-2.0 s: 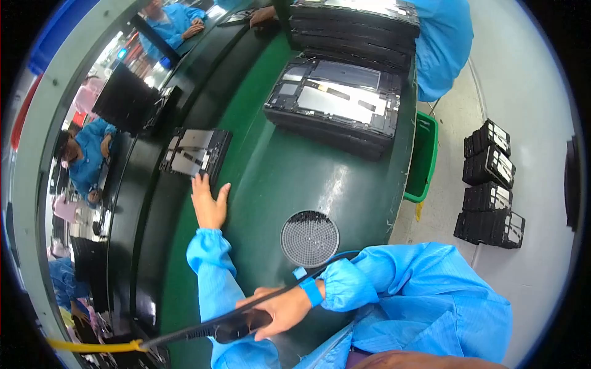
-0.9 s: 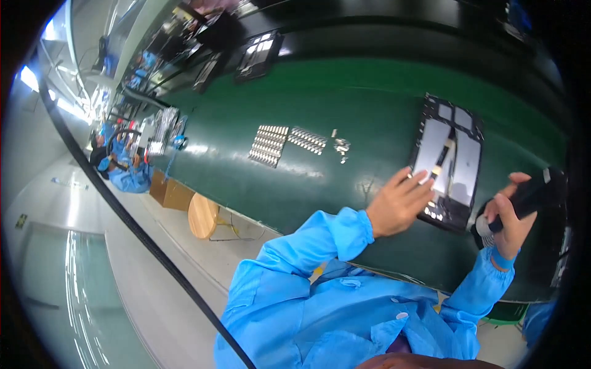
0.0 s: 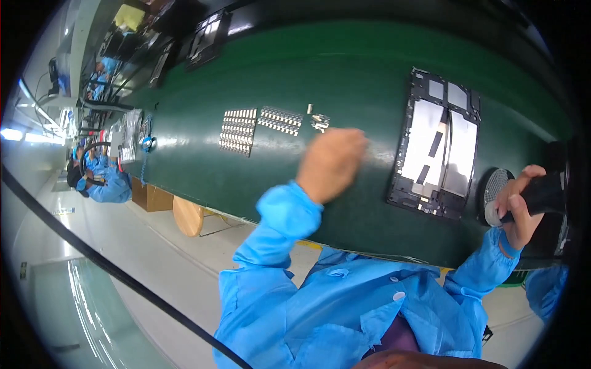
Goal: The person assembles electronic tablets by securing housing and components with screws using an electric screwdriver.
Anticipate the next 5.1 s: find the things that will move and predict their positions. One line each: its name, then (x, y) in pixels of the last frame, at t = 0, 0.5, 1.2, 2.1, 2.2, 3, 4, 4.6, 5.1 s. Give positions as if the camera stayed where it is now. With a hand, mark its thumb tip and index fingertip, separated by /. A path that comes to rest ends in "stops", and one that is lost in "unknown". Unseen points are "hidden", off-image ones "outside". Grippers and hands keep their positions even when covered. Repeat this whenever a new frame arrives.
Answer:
black electric screwdriver: (537, 196) (550, 195) (553, 174) (549, 169) (550, 169) (558, 181) (474, 77) (463, 73) (453, 82)
black tablet housing with silver panels: (436, 145) (436, 145) (436, 145) (436, 145) (436, 145) (436, 145) (439, 155) (438, 155) (432, 159)
small metal bracket: hidden (300, 101) (433, 187) (387, 119) (384, 118) (392, 128) (418, 122) (418, 122) hidden
left hand: (360, 155)/(362, 142) (300, 100)/(293, 100) (430, 188)/(429, 184) (383, 116)/(381, 109) (381, 118)/(379, 111) (390, 126)/(388, 122) (417, 120)/(412, 118) stops
right hand: (515, 198)/(525, 163) (523, 199)/(535, 155) (533, 152)/(542, 149) (523, 148)/(532, 145) (525, 149)/(534, 146) (538, 156)/(546, 149) (426, 71)/(442, 61) (424, 82)/(441, 65) (405, 81)/(417, 65)

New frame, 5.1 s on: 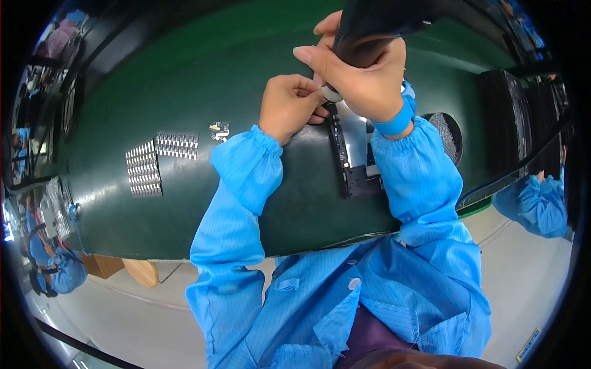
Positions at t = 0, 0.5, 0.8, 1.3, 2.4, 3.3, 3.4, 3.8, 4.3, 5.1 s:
black electric screwdriver: (368, 39) (522, 123) (500, 113) (499, 105) (412, 42) (399, 50) (405, 58) (392, 51) (492, 86) (425, 150)
black tablet housing with silver panels: (358, 127) (365, 118) (367, 128) (372, 126) (377, 136) (376, 138) (379, 141) (366, 137) (367, 115) hidden
left hand: (326, 94)/(323, 94) (313, 40)/(298, 36) (331, 46)/(320, 49) (334, 44)/(324, 48) (346, 63)/(343, 63) (349, 73)/(339, 63) (351, 71)/(341, 62) (329, 55)/(323, 52) (353, 189)/(365, 167) (490, 41)/(493, 24)
right hand: (305, 53)/(316, 31) (499, 106)/(506, 97) (475, 96)/(486, 90) (467, 90)/(475, 86) (342, 60)/(359, 30) (336, 69)/(352, 31) (347, 87)/(364, 44) (331, 67)/(348, 40) (447, 106)/(454, 82) (418, 218)/(410, 180)

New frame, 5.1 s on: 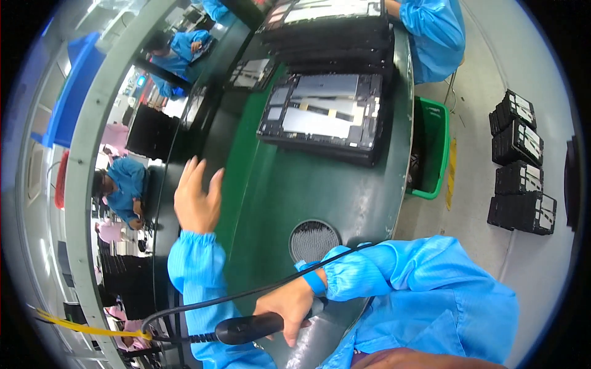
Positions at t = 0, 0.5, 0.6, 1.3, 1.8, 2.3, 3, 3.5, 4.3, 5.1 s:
black electric screwdriver: (254, 327) (282, 279) (285, 272) (266, 273) (267, 205) (272, 219) (264, 229) (280, 217) (279, 236) (249, 269)
black tablet housing with silver panels: (323, 11) (325, 8) (327, 8) (176, 79) (270, 287) (290, 292) stops
small metal bracket: hidden hidden hidden hidden hidden hidden hidden hidden (259, 342) (261, 318)
left hand: (218, 175)/(201, 164) (389, 40)/(367, 17) (388, 35)/(366, 20) (165, 129)/(146, 102) (281, 327)/(272, 321) outside/(328, 350) outside (307, 338)/(298, 335) (257, 343)/(253, 342) (259, 323)/(258, 318)
right hand: (292, 342)/(272, 334) (344, 298)/(292, 314) (347, 294)/(291, 309) (322, 299)/(285, 301) (276, 242)/(243, 212) (261, 241)/(254, 221) (261, 244)/(257, 225) (271, 226)/(260, 209) (272, 234)/(255, 226) (251, 277)/(234, 258)

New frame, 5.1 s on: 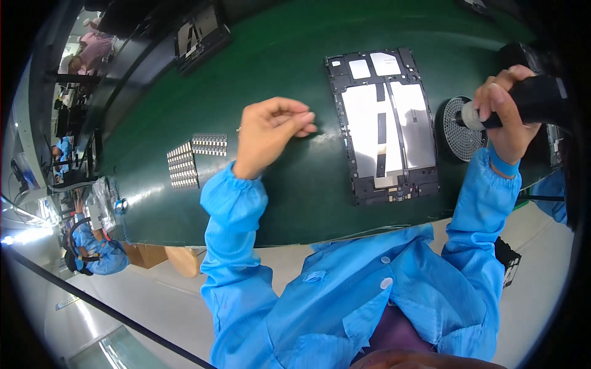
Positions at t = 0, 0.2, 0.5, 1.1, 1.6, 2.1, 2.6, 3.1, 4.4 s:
black electric screwdriver: (526, 101) (503, 85) (453, 57) (378, 32) (366, 33) (366, 38) (370, 40) (545, 97) (534, 92)
small metal bracket: (313, 113) (342, 110) (346, 105) (349, 106) (345, 106) hidden hidden hidden hidden
left hand: (305, 116)/(304, 109) (339, 111)/(336, 108) (344, 105)/(340, 102) (345, 105)/(341, 104) (343, 105)/(338, 104) (347, 106)/(342, 105) (349, 101)/(342, 102) (347, 121)/(342, 123) (330, 114)/(326, 111)
right hand: (495, 93)/(501, 61) (464, 86)/(474, 46) (393, 70)/(406, 25) (325, 76)/(344, 36) (303, 61)/(318, 34) (308, 80)/(313, 46) (315, 80)/(319, 46) (502, 87)/(516, 57) (499, 75)/(508, 58)

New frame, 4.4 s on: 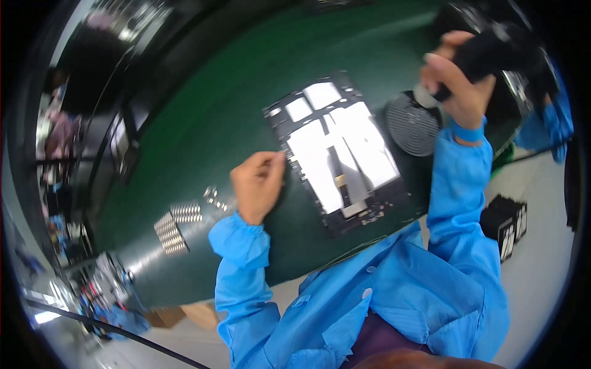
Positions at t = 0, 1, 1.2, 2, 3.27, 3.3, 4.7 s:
black electric screwdriver: (476, 60) (270, 76) (259, 100) (492, 169) (501, 172) (496, 170) (444, 208)
black tablet housing with silver panels: (337, 152) (338, 160) (339, 167) (336, 155) (309, 145) (307, 140) (510, 56)
left hand: (279, 159)/(276, 157) (310, 172)/(294, 161) (309, 175)/(294, 164) (296, 198)/(299, 189) (298, 205)/(301, 172) (288, 201)/(290, 164) (481, 79)/(458, 88)
right hand: (430, 60)/(436, 35) (235, 129)/(233, 99) (229, 160)/(230, 134) (474, 220)/(454, 184) (469, 230)/(457, 192) (463, 234)/(450, 182) (443, 270)/(435, 235)

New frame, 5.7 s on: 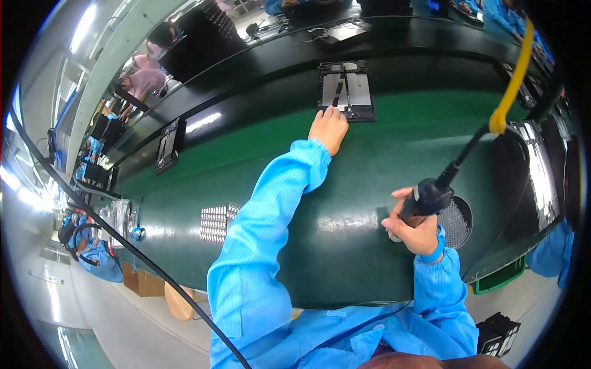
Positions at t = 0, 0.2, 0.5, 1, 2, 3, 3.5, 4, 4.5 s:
black electric screwdriver: (423, 205) (414, 216) (420, 213) (473, 194) (450, 189) (485, 168) (469, 160) (485, 171) (486, 176)
black tablet housing with silver panels: (346, 90) (340, 90) (346, 94) (354, 197) (366, 208) stops
small metal bracket: hidden hidden hidden hidden (275, 197) (329, 150) (327, 150) (319, 182) (327, 205)
left hand: (332, 128)/(338, 119) (326, 122)/(331, 109) (332, 124)/(334, 114) (355, 242)/(358, 220) (276, 201)/(276, 199) (328, 151)/(328, 151) (327, 153)/(327, 150) (314, 184)/(319, 176) (323, 206)/(323, 200)
right hand: (383, 224)/(393, 192) (382, 244)/(388, 206) (381, 234)/(392, 206) (437, 191)/(452, 164) (414, 202)/(427, 176) (461, 162)/(476, 147) (438, 157)/(450, 144) (454, 166)/(466, 147) (461, 167)/(472, 146)

